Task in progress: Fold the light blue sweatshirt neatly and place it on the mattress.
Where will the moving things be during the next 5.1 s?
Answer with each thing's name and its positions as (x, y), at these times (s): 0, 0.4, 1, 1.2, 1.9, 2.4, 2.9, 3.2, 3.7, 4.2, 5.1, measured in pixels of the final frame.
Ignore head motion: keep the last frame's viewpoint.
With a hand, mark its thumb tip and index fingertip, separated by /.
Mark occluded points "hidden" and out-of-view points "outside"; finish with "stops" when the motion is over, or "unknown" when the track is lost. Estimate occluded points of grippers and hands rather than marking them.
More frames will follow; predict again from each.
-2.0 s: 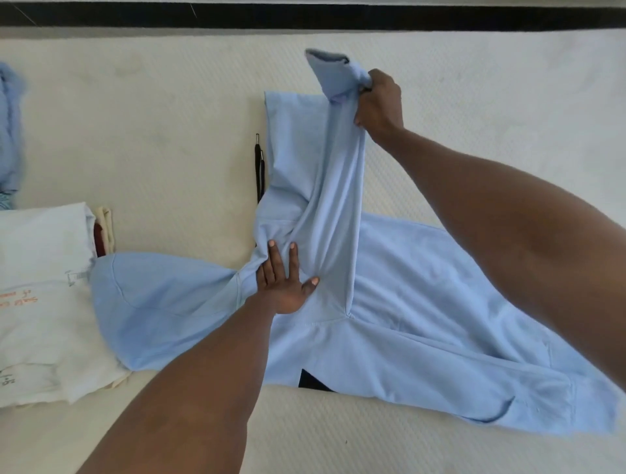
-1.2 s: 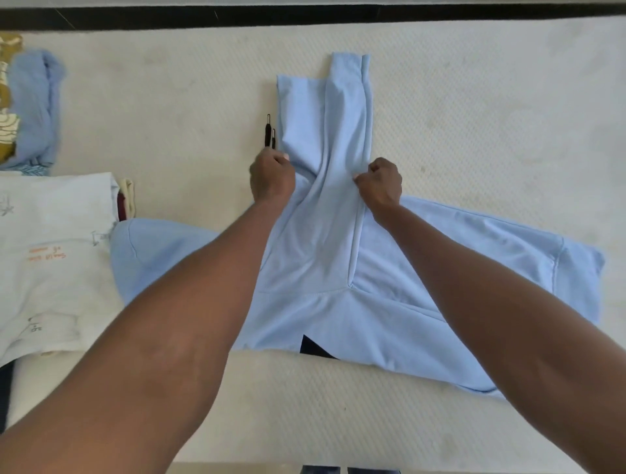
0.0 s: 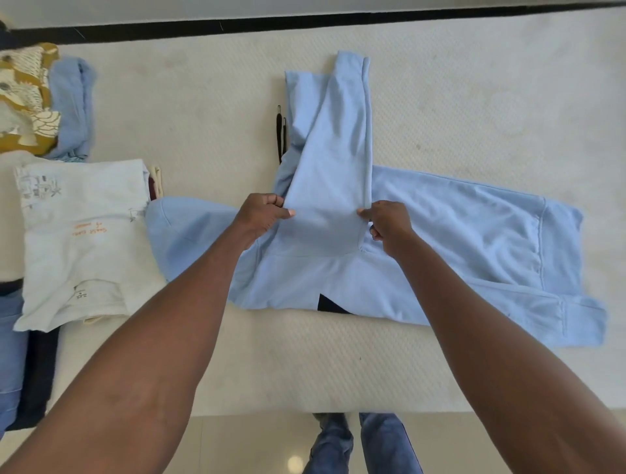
light blue hooded sweatshirt: (377, 244) (371, 248) (377, 253) (376, 253) (364, 243) (366, 249) (388, 275) (392, 268) (381, 257) stops
left hand: (295, 215)/(288, 214) (275, 268)/(278, 282) (280, 286)/(272, 284) (305, 283)/(313, 259) (324, 243)/(316, 217) (324, 253)/(315, 224) (339, 271)/(323, 261) (348, 305)/(324, 292) (338, 298)/(317, 298) (366, 310)/(356, 283) (354, 275)/(347, 270)
right hand: (360, 215)/(375, 218) (355, 275)/(355, 277) (355, 294)/(362, 294) (359, 289)/(346, 269) (341, 133)/(363, 126) (357, 140)/(366, 129) (496, 328)/(464, 328) (523, 349)/(498, 335) (499, 300)/(511, 290) (445, 310)/(454, 290) (488, 308)/(486, 301)

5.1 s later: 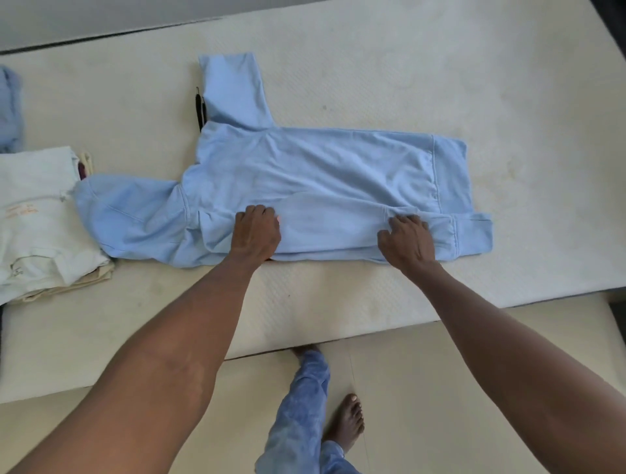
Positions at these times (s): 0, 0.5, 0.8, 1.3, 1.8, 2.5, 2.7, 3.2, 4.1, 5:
light blue hooded sweatshirt: (293, 195) (297, 192) (293, 193) (295, 202) (294, 216) (287, 209) (279, 213) (290, 213) (258, 213) (262, 222)
left hand: (271, 219)/(267, 219) (280, 139)/(291, 121) (271, 130)/(277, 130) (251, 177)/(262, 173) (255, 222)/(262, 220) (348, 224)/(322, 196) (343, 227)/(319, 197) (265, 200)/(260, 199) (206, 209)/(195, 209) (192, 270)/(199, 286)
right hand: (388, 229)/(391, 227) (428, 150)/(421, 132) (433, 141)/(430, 139) (469, 176)/(461, 169) (458, 222)/(451, 215) (426, 199)/(447, 185) (432, 203)/(457, 186) (405, 205)/(404, 197) (215, 112)/(219, 109) (224, 264)/(218, 259)

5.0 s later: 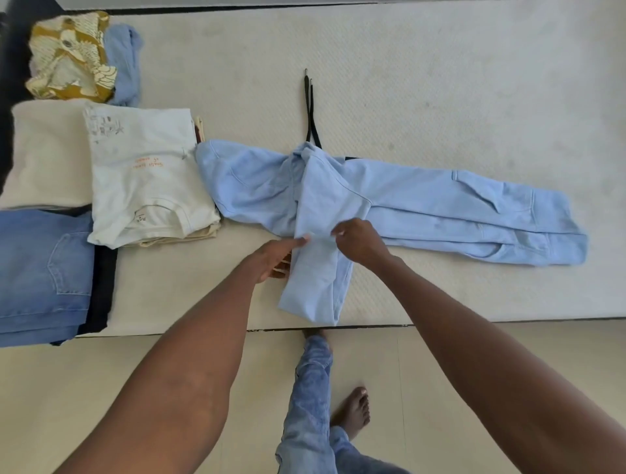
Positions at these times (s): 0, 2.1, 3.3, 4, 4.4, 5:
light blue hooded sweatshirt: (381, 203) (376, 175) (390, 195) (409, 199) (435, 205) (411, 200)
left hand: (309, 238)/(304, 255) (328, 180)/(325, 176) (343, 204)/(342, 191) (407, 189)/(400, 176) (433, 214)/(405, 196) (552, 243)/(511, 211)
right hand: (341, 237)/(330, 232) outside (504, 196)/(518, 186) (507, 195)/(540, 204) (524, 205)/(537, 187) (558, 207)/(553, 187)

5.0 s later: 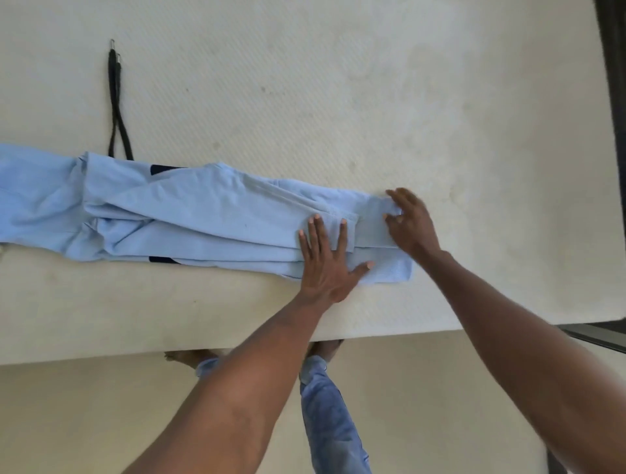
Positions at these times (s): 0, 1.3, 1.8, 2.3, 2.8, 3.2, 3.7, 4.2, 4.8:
light blue hooded sweatshirt: (220, 215) (94, 198) (102, 218) (134, 209) (137, 216) (144, 203) (120, 228) (120, 217) (150, 217)
left hand: (370, 264)/(340, 224) (53, 197)/(89, 176) (62, 219)/(72, 216) (106, 205)/(107, 200) (84, 169)/(97, 164) (107, 191)/(81, 185) outside (70, 210)/(66, 190) (73, 220)/(84, 237)
right hand: (389, 218)/(390, 194) (24, 48)/(68, 99) (108, 197)/(109, 167) (158, 152)/(166, 157) (208, 187)/(208, 168) (189, 189)/(188, 176) (85, 205)/(70, 198) (62, 113)/(74, 156) (113, 162)/(125, 143)

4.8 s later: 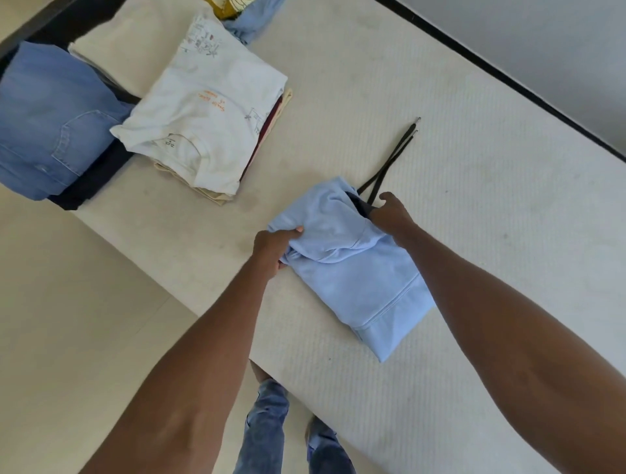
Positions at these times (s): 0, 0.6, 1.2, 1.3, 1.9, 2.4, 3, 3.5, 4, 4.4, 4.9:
light blue hooded sweatshirt: (354, 269) (352, 268) (350, 271) (348, 271) (376, 269) (393, 304) hidden (211, 180) (186, 125) (233, 139) (239, 137)
left hand: (305, 230)/(291, 240) (289, 190)/(293, 201) (290, 247)/(283, 209) (304, 231)/(300, 232) (313, 244)/(314, 251) (480, 364)/(440, 342) unknown
right hand: (368, 213)/(379, 200) (337, 197)/(352, 208) (362, 213)/(356, 214) (357, 214)/(356, 222) (319, 247)/(324, 253) (417, 377)/(428, 347) unknown

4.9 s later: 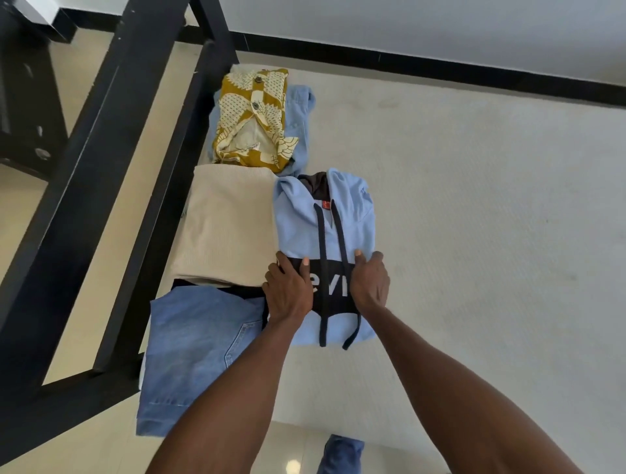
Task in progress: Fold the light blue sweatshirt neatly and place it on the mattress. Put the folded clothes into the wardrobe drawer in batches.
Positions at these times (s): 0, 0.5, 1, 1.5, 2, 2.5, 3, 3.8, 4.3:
light blue hooded sweatshirt: (326, 256) (326, 254) (322, 241) (322, 241) hidden hidden hidden hidden hidden
left hand: (304, 262)/(280, 262) (302, 265)/(272, 256) outside outside unknown
right hand: (361, 252)/(363, 262) (360, 261)/(370, 259) outside outside unknown

